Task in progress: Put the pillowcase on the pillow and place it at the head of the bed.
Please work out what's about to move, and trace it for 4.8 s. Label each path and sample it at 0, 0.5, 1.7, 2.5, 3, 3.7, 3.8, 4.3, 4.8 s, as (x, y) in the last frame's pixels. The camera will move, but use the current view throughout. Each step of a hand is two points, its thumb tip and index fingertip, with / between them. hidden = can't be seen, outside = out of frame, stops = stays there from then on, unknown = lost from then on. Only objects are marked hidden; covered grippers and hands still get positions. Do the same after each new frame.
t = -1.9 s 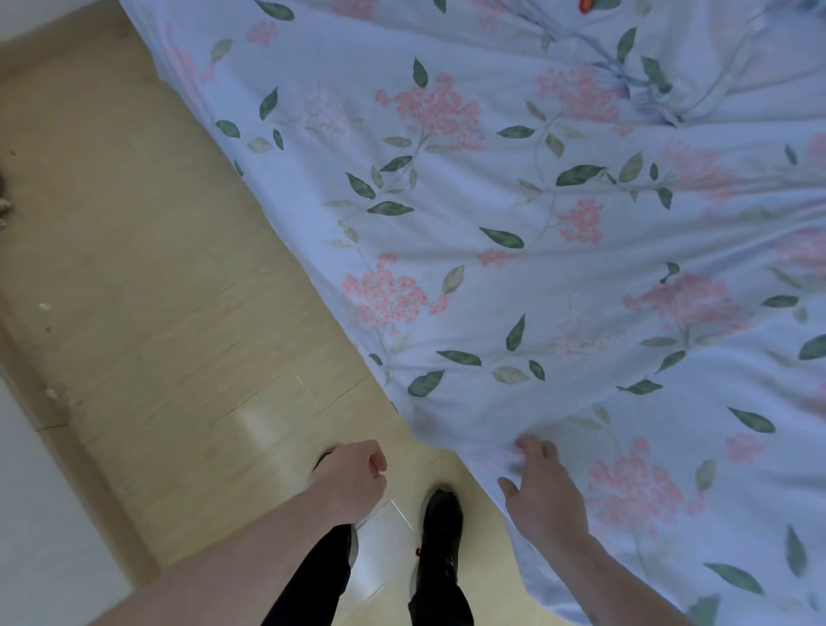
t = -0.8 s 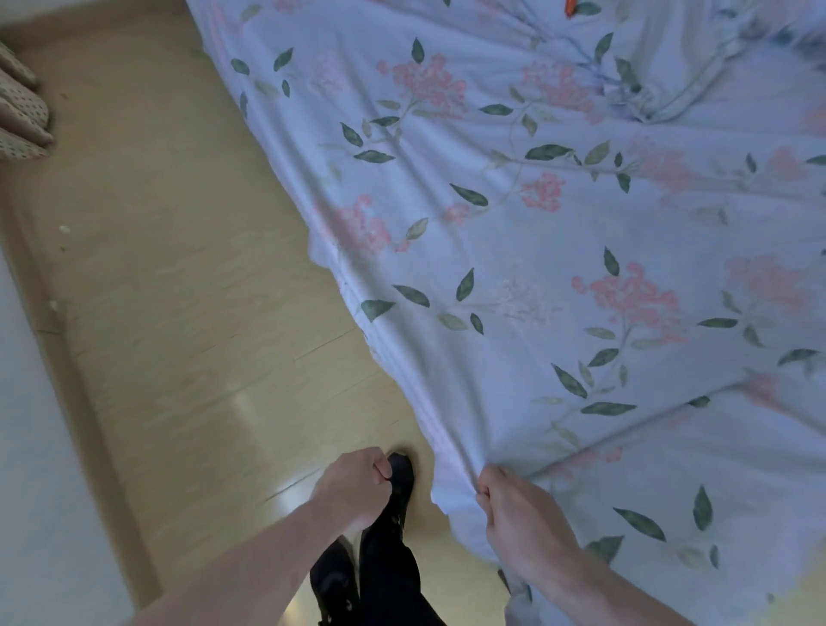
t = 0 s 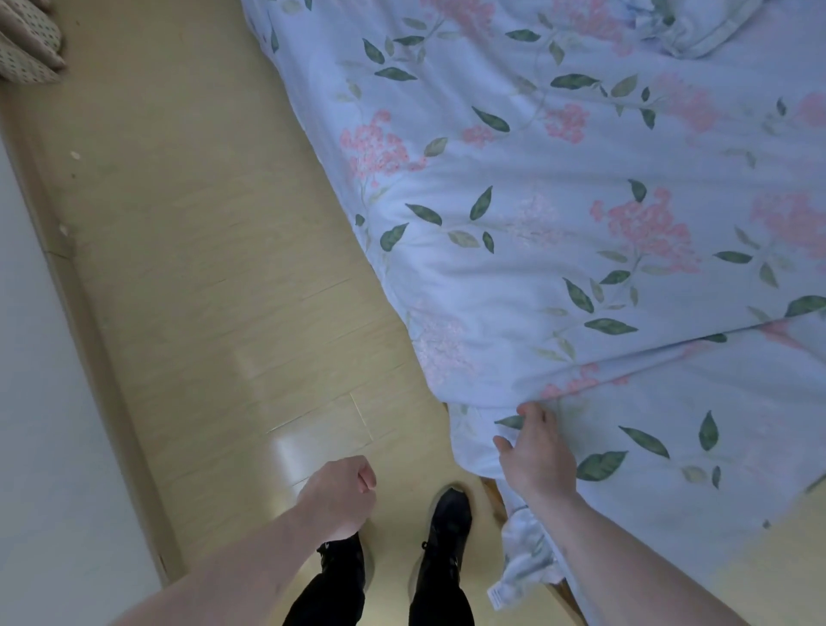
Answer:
floral top sheet: (594, 245) (590, 251) (632, 286) (671, 332) (726, 386) (707, 393) (710, 399) (680, 392) (723, 386)
left hand: (361, 486)/(376, 486) (387, 496)/(399, 494) (494, 548)/(490, 522) outside/(596, 610) outside outside outside outside (598, 564)/(605, 492)
right hand: (500, 433)/(519, 413) (514, 444)/(533, 428) (565, 578)/(586, 545) (627, 593)/(636, 622) (692, 611)/(675, 608) outside outside outside (680, 588)/(699, 529)

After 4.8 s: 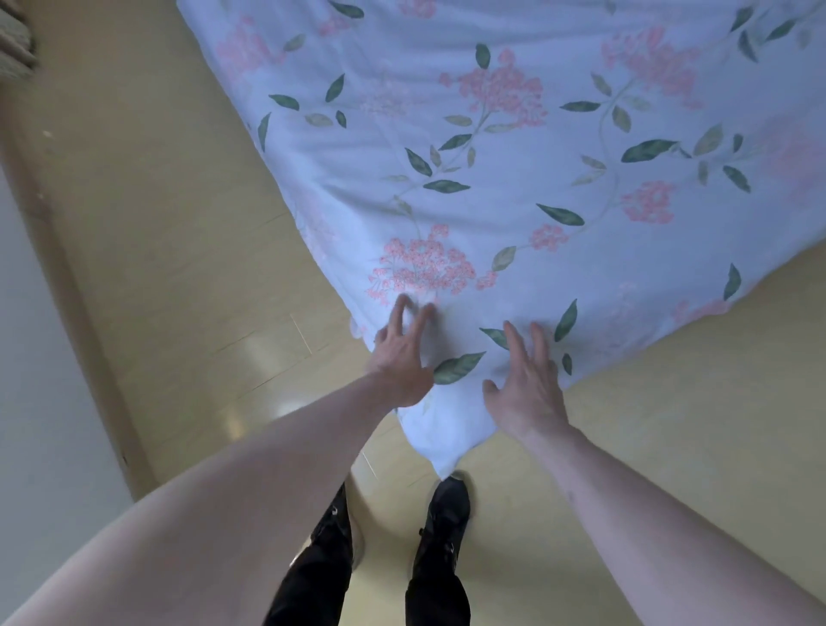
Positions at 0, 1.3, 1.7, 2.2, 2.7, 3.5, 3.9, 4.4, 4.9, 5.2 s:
floral top sheet: (503, 174) (486, 108) stops
left hand: (421, 369)/(427, 305) outside outside outside outside outside outside outside outside outside
right hand: (494, 380)/(511, 325) outside outside outside outside outside outside outside outside outside

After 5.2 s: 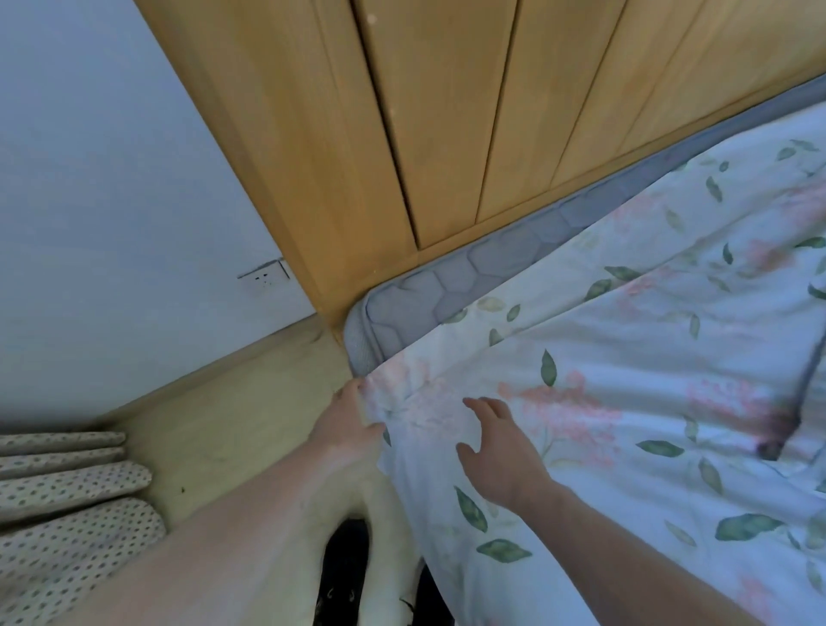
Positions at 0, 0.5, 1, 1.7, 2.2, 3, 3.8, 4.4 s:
floral top sheet: (632, 452) (632, 452) (507, 398) (544, 412) (691, 450) outside outside outside
left hand: (385, 426)/(369, 390) (341, 377)/(331, 384) (397, 445)/(394, 424) (319, 446)/(319, 446) (428, 429)/(411, 425) (520, 472)/(510, 463) (611, 502)/(609, 498) outside
right hand: (463, 444)/(469, 399) (437, 420)/(431, 386) (420, 401)/(415, 403) (436, 399)/(432, 376) (486, 404)/(487, 385) (649, 590)/(655, 559) (723, 579)/(725, 566) outside/(817, 514)

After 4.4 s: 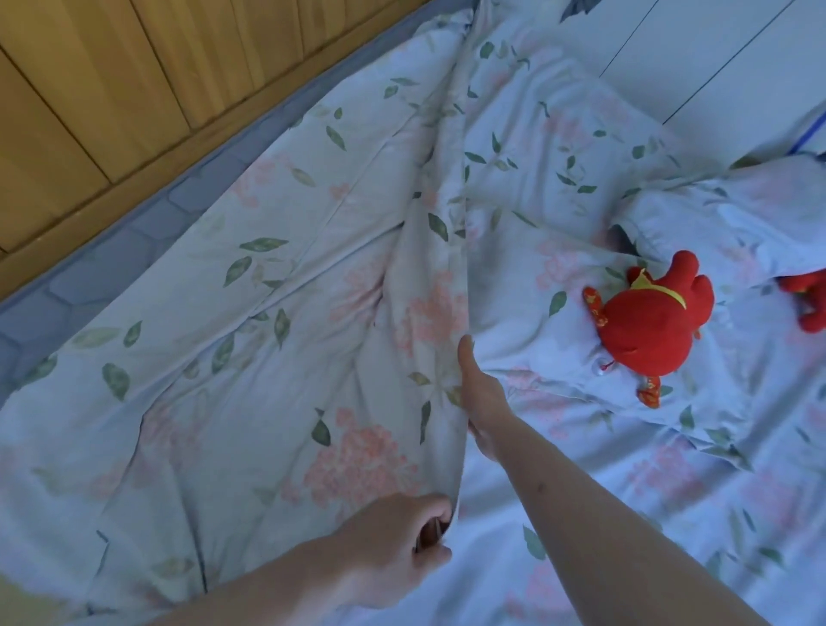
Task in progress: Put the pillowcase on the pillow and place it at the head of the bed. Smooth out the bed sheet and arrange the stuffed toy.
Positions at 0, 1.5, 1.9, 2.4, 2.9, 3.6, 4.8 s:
floral top sheet: (581, 439) (522, 457) hidden hidden hidden hidden hidden
floral pillow: (568, 310) (568, 310) (568, 310) (568, 314) (611, 308) (646, 608) hidden
red stuffed toy with yellow collar: (652, 323) (652, 323) (652, 323) (652, 323) (768, 301) (740, 383) (740, 383)
left hand: (452, 546)/(432, 534) outside (318, 422)/(316, 383) (323, 442)/(330, 370) (339, 416)/(335, 369) unknown
right hand: (450, 343)/(441, 394) (483, 537)/(493, 542) (470, 475)/(492, 462) (520, 319)/(508, 338) (718, 308)/(704, 314) unknown

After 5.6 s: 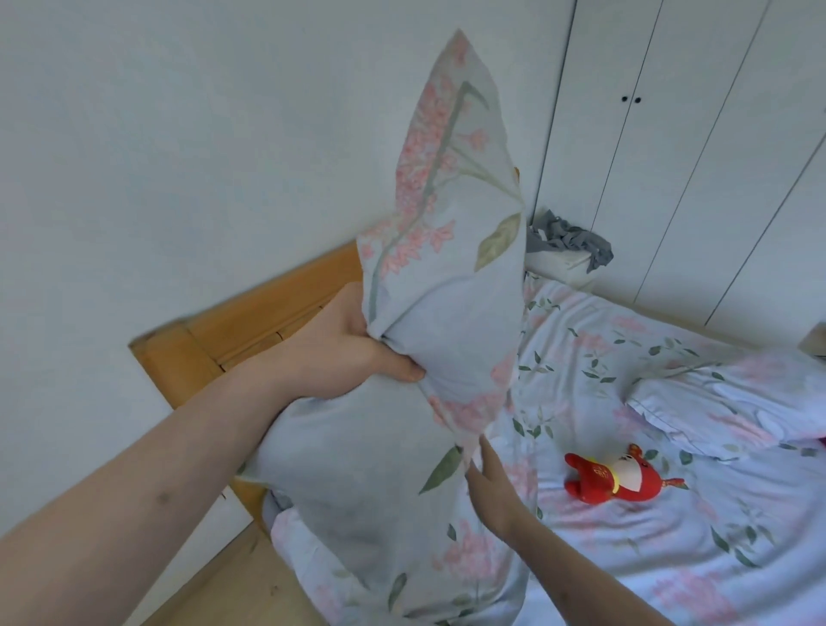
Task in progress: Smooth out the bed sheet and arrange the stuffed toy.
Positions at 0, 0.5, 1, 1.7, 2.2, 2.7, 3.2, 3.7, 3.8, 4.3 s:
floral pillow: (407, 387) (404, 371) (388, 459) (383, 441) (359, 443) (376, 417) (388, 402) (392, 404) (378, 388) (354, 434)
left hand: (413, 368)/(441, 304) (343, 369)/(379, 338) (341, 389)/(349, 391) (327, 362)/(323, 365) (344, 385)/(342, 376) (382, 362)/(390, 346) (406, 359)/(420, 331) (387, 367)/(400, 326) (357, 355)/(371, 313) (293, 400)/(300, 378)
right hand: (454, 443)/(475, 418) (452, 420)/(459, 387) (477, 447)/(467, 419) (466, 380)/(457, 360) (465, 405)/(469, 370) (476, 435)/(483, 419) (488, 474)/(487, 473) (487, 521)/(497, 555) (490, 524)/(483, 585) (449, 466)/(447, 467)

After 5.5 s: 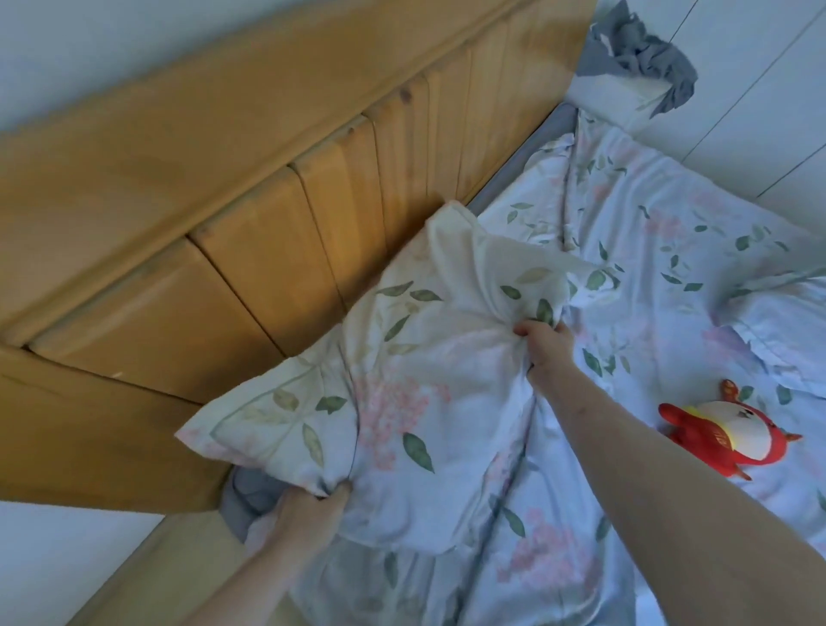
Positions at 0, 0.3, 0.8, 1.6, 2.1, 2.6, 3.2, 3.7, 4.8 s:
floral top sheet: (658, 361) (658, 361) (658, 361) (694, 574) (642, 570) (518, 512) (486, 464) (499, 408) (499, 408)
floral pillow: (413, 387) (409, 376) (399, 374) (392, 351) (392, 351) (392, 351) (392, 351) (401, 345) (412, 324)
left hand: (353, 485)/(334, 505) (358, 462)/(349, 473) (374, 477)/(375, 479) outside outside (275, 594)/outside (261, 601)/(259, 610) (346, 426)/(308, 435) (345, 403)/(325, 405)
right hand: (518, 336)/(526, 320) (503, 340)/(507, 335) (567, 514)/(600, 501) (576, 556)/(565, 556) (506, 529)/(499, 524) (390, 458)/(393, 471) (382, 455)/(381, 436) (382, 398)/(406, 361) (390, 376)/(379, 358)

